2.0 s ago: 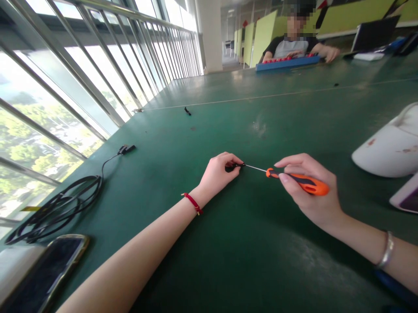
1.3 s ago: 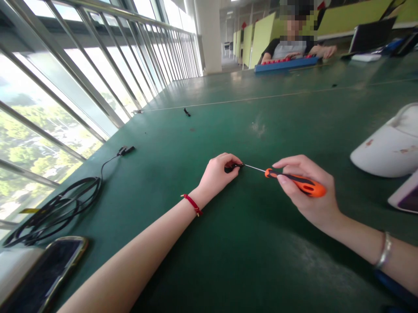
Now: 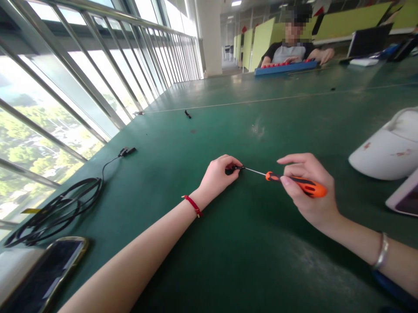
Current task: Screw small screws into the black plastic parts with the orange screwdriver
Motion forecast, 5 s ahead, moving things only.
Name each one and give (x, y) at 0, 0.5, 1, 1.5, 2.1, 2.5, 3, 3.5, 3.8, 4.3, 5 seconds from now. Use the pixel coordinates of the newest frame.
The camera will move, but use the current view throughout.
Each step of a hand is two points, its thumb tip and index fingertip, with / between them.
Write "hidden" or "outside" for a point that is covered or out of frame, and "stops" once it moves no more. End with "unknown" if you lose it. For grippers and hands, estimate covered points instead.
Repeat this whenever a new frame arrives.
orange and black screwdriver: (294, 182) (294, 181) (294, 181) (295, 182) (294, 183) (295, 183) (294, 184) (295, 181) (292, 172) (293, 174) (295, 184)
right hand: (279, 177)/(282, 165) (280, 177)/(281, 167) (278, 177)/(280, 168) (282, 178)/(281, 172) (280, 180)/(279, 174) (279, 180)/(280, 175) (279, 180)/(283, 167) (278, 178)/(280, 172) (280, 179)/(289, 162) (281, 178)/(288, 164) (280, 180)/(287, 160)

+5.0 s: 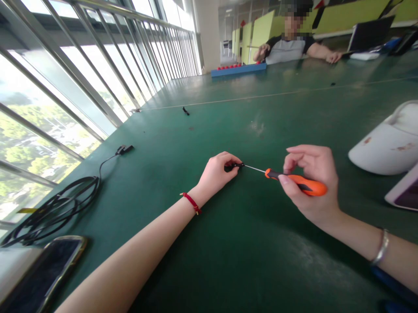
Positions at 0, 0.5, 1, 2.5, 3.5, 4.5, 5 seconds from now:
right hand: (279, 176)/(286, 156) (278, 177)/(287, 155) (279, 174)/(283, 166) (274, 178)/(275, 171) (273, 178)/(275, 173) (275, 177)/(278, 169) (274, 178)/(278, 165)

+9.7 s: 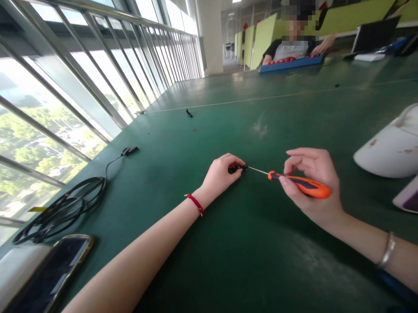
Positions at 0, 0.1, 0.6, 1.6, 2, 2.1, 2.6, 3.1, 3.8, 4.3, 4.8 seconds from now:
orange and black screwdriver: (297, 183) (297, 181) (297, 181) (297, 182) (297, 183) (296, 183) (294, 184) (299, 182) (282, 179) stops
right hand: (279, 178)/(285, 159) (277, 177)/(280, 168) (278, 177)/(281, 170) (278, 180)/(280, 175) (278, 180)/(280, 172) (278, 180)/(279, 174) (277, 181)/(278, 173) (283, 177)/(281, 180) (269, 184)/(267, 180) stops

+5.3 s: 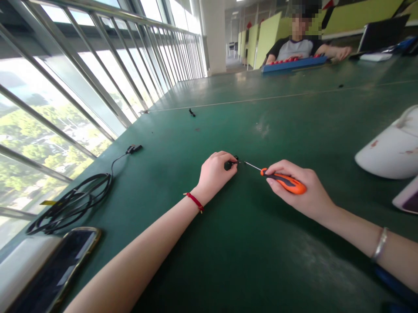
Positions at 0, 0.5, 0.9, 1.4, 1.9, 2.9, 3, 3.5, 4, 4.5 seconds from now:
small black plastic part: (230, 164) (139, 150) (127, 157) (130, 160) (127, 158) (128, 158) (128, 158) (128, 157) (131, 157) (137, 152)
left hand: (236, 165)/(239, 164) (146, 152)/(143, 150) (132, 158)/(128, 157) (127, 157)/(124, 159) (131, 159)/(126, 160) (132, 158)/(126, 160) (132, 159)/(127, 160) (133, 157)/(128, 159) (135, 158)/(129, 160) (144, 153)/(141, 151)

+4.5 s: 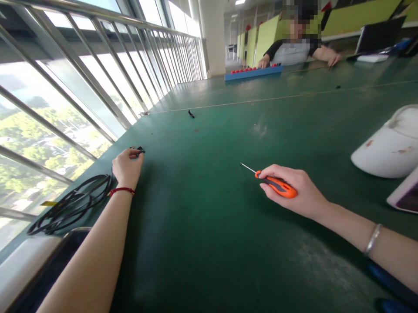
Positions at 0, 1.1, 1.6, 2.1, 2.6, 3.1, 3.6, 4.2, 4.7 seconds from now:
orange and black screwdriver: (273, 181) (292, 181) stops
small black plastic part: (137, 154) (233, 165) stops
left hand: (144, 154)/(141, 152) (241, 167)/(244, 164) stops
right hand: (263, 187)/(260, 182) (279, 177)/(275, 180) (278, 178)/(275, 181) (277, 179)/(274, 182) (276, 178)/(274, 181) (279, 178)/(277, 168) (280, 177)/(284, 158) (276, 177)/(275, 170) (277, 177)/(276, 168)

